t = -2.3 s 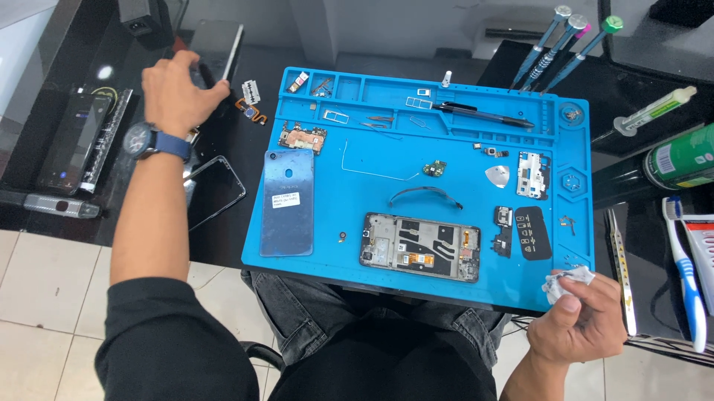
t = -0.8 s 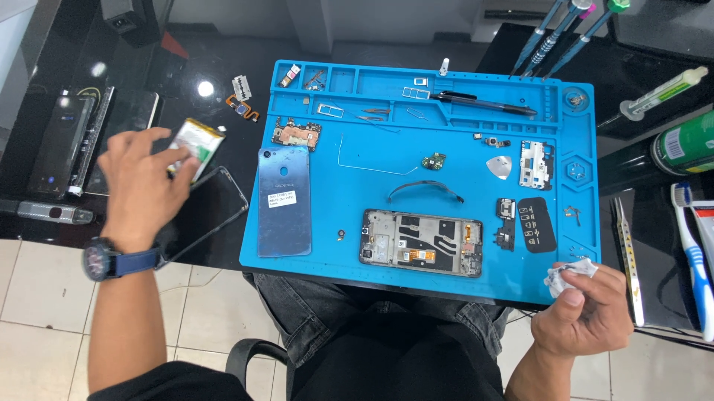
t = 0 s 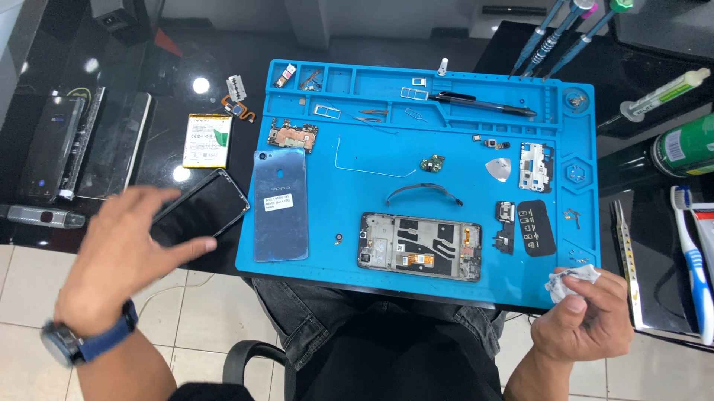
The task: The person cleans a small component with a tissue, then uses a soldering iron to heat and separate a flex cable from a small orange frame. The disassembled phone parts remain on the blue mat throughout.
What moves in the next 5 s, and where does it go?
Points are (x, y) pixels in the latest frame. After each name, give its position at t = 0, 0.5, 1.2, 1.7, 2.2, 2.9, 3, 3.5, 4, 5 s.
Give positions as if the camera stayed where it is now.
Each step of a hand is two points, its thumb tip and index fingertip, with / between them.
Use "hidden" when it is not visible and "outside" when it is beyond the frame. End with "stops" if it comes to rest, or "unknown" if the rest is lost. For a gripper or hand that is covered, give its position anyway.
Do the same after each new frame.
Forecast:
white and yellow phone battery: (207, 141) (207, 141) (203, 151) (201, 189) stops
clear phone case: (197, 212) (185, 179) (203, 170) (199, 204) (197, 161) stops
orange flex cable with sensor: (238, 108) (238, 108) (238, 108) (238, 108) (223, 100) (199, 88) (181, 106) (206, 129) (202, 165) (236, 226)
crumpled white tissue: (570, 282) (568, 283) (575, 284) (569, 283) (614, 276) (682, 338) (673, 327) (625, 357) (598, 343) (566, 325)
left hand: (210, 243)/(177, 189) (217, 190)/(153, 168) (228, 180)/(213, 156) (219, 176)/(198, 157) (225, 135)/(222, 132) (188, 97)/(189, 98) (176, 119)/(180, 113) (194, 130)/(191, 131) (201, 168)/(200, 153) (231, 212)/(214, 210)
right hand: (576, 294)/(567, 277) (574, 295)/(566, 276) (577, 296)/(567, 279) (575, 294)/(566, 276) (595, 275)/(633, 288) (640, 323)/(663, 340) (636, 315)/(653, 331) (612, 365)/(626, 363) (559, 301)/(557, 282) (552, 315)/(555, 312)

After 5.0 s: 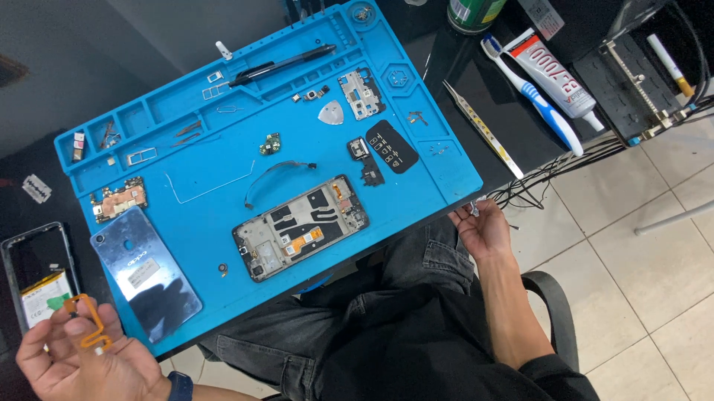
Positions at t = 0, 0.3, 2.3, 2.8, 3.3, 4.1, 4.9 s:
orange flex cable with sensor: (87, 321) (103, 323) outside (265, 296) (290, 305) (293, 289) (290, 287)
crumpled white tissue: (474, 208) hidden (489, 199) stops
silver-fronted drawer: (547, 173) (591, 194) (504, 228) stops
blue and yellow electric tool with metal tip: hidden hidden hidden (391, 350) (361, 371) (363, 361) (367, 359)
left hand: (74, 311)/(50, 321) (71, 323)/(53, 327) (102, 301)/(69, 291) (281, 285)/(280, 276) (298, 300)/(285, 290) (298, 291)/(287, 293) (295, 291)/(284, 295)
right hand: (473, 205)/(474, 201) (502, 233)/(494, 224) unknown

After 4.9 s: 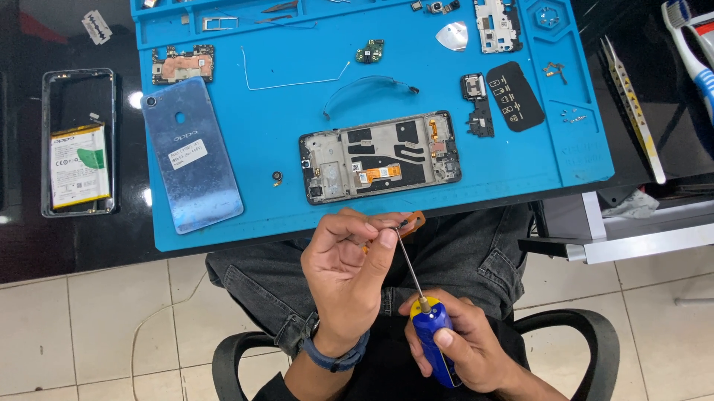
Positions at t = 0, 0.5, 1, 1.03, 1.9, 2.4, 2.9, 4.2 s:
orange flex cable with sensor: (402, 226) (402, 229) (405, 227) (406, 227) (406, 231) (390, 243) (387, 246) (383, 252)
left hand: (388, 235)/(374, 236) (390, 240)/(378, 241) (394, 243)/(378, 240) (394, 243)/(377, 240) (395, 247)/(376, 244) (399, 252)/(373, 219) (389, 250)/(383, 240) (391, 259)/(383, 246)

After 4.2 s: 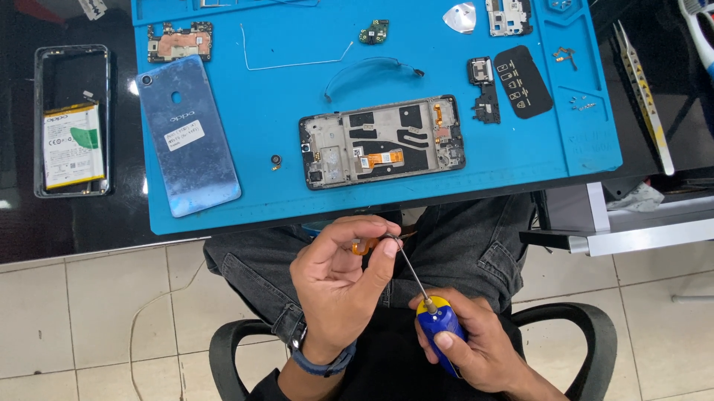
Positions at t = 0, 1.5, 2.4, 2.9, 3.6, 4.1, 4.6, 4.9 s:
orange flex cable with sensor: (384, 238) (381, 223) (373, 232) (372, 234) (375, 228) (387, 231) (372, 235) (379, 236)
blue and yellow electric tool with metal tip: (442, 334) (477, 281) (434, 319) (431, 322) (437, 323) stops
left hand: (391, 245)/(384, 232) (387, 230)/(377, 215) (375, 236)/(365, 223) (373, 238)/(361, 226) (373, 234)/(365, 219) (375, 241)/(369, 235) (374, 242)/(353, 226) (384, 246)/(360, 222)
right hand: (435, 329)/(409, 307) (473, 308)/(467, 217) (424, 320)/(401, 294) (421, 322)/(399, 297) (427, 321)/(404, 299) (432, 331)/(405, 306) stops

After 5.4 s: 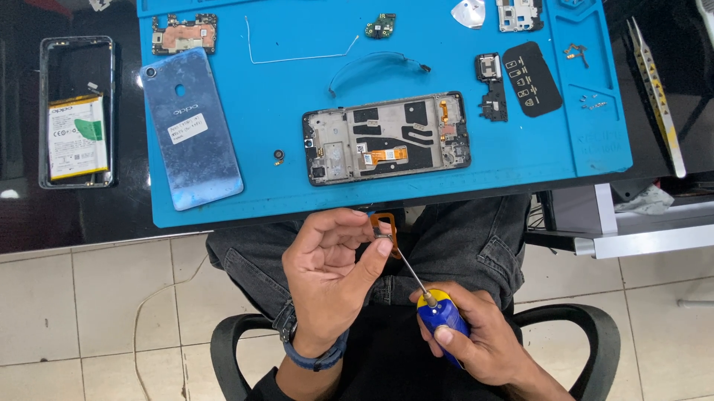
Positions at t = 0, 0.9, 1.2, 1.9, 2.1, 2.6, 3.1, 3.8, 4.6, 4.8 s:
orange flex cable with sensor: (384, 233) (387, 231) (388, 229) (395, 229) (393, 230) (402, 227) (408, 229) (402, 233) (397, 232) (397, 234)
left hand: (388, 245)/(365, 220) (388, 241)/(366, 222) (392, 241)/(367, 224) (394, 242)/(365, 224) (391, 241)/(364, 220) (395, 242)/(385, 214) (396, 242)/(394, 229) (396, 243)/(381, 226) stops
right hand: (434, 326)/(410, 301) (435, 325)/(411, 301) (435, 325)/(410, 302) (437, 327)/(411, 304) (439, 327)/(413, 303) (449, 329)/(420, 303) (444, 328)/(417, 302) stops

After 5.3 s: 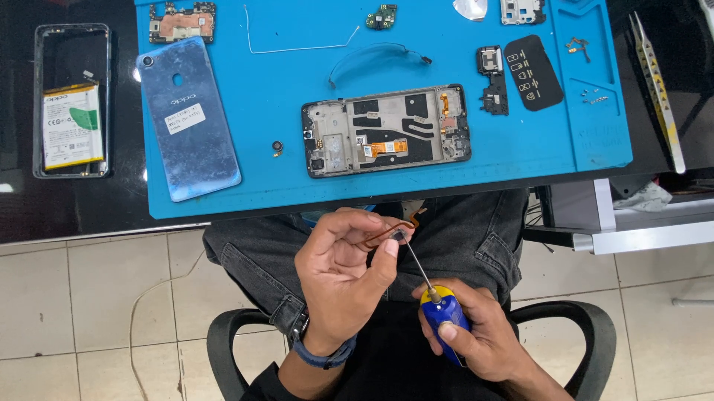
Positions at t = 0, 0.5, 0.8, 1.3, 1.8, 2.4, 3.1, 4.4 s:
orange flex cable with sensor: (396, 231) (396, 236) (395, 229) (473, 199) (527, 165) stops
blue and yellow electric tool with metal tip: (446, 323) (448, 325) (451, 325) (479, 326) (556, 319) (553, 314) (548, 314) (547, 312)
left hand: (393, 243)/(379, 227) (390, 243)/(369, 217) (394, 245)/(360, 231) (457, 187)/(482, 189) (522, 182)/(524, 172) (506, 185)/(512, 177) (509, 196)/(515, 179) (513, 200)/(515, 185)
right hand: (438, 321)/(413, 297) (440, 325)/(415, 301) (445, 325)/(419, 301) (487, 325)/(446, 300) (576, 293)/(526, 299) (563, 284)/(516, 302) (560, 284)/(512, 298) (559, 285)/(508, 296)

